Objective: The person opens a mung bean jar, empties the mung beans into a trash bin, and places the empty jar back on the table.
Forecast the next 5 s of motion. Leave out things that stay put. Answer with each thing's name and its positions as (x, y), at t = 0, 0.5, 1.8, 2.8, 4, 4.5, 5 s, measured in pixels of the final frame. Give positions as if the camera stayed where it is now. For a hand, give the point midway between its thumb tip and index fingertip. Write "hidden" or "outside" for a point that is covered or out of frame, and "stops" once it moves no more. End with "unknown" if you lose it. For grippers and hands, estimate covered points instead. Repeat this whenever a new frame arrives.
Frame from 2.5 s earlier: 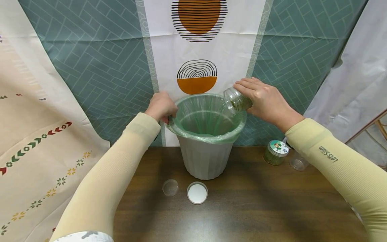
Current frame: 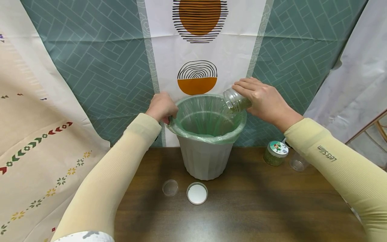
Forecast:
right hand: (239, 96) (239, 97) (237, 96) (236, 96) (235, 93) (232, 94) (229, 95)

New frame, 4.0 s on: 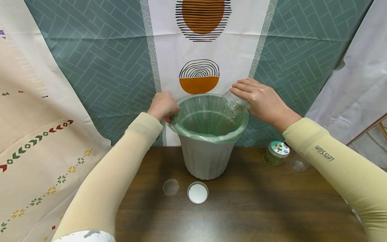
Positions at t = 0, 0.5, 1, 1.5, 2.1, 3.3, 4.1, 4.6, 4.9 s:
open clear plastic jar: (236, 101) (234, 103) (234, 103) (233, 103) (233, 103) (234, 101) (238, 97) (254, 93) (277, 101)

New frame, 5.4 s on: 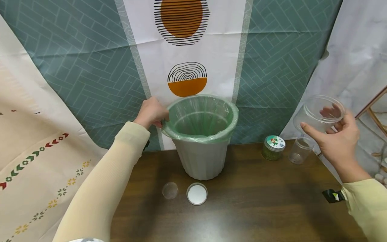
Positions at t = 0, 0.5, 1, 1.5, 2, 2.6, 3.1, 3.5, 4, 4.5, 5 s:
open clear plastic jar: (318, 118) (335, 154) (317, 170) (310, 173) stops
left hand: (162, 117) (162, 118) (162, 118) (161, 117) (161, 118) (161, 117) (162, 117) (161, 117) (167, 125) (188, 174) (195, 189)
right hand: (316, 116) (332, 152) (317, 170) (312, 173) (313, 173) (317, 152) (281, 146) (262, 147) (254, 147) (258, 149) (274, 144)

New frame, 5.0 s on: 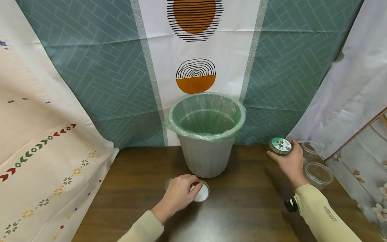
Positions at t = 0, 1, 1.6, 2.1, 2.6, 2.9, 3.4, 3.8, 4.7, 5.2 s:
mung bean jar with patterned lid: (279, 149) (276, 152) (253, 168) (227, 180) (222, 185) (221, 183) (219, 184) (221, 185) (220, 182) (222, 182)
left hand: (199, 186) (196, 189) (199, 182) (215, 177) (222, 184) (218, 182) (212, 181) (215, 182) (212, 180) (217, 182)
right hand: (280, 146) (276, 150) (251, 167) (225, 181) (220, 187) (221, 186) (219, 187) (222, 189) (222, 185) (223, 185)

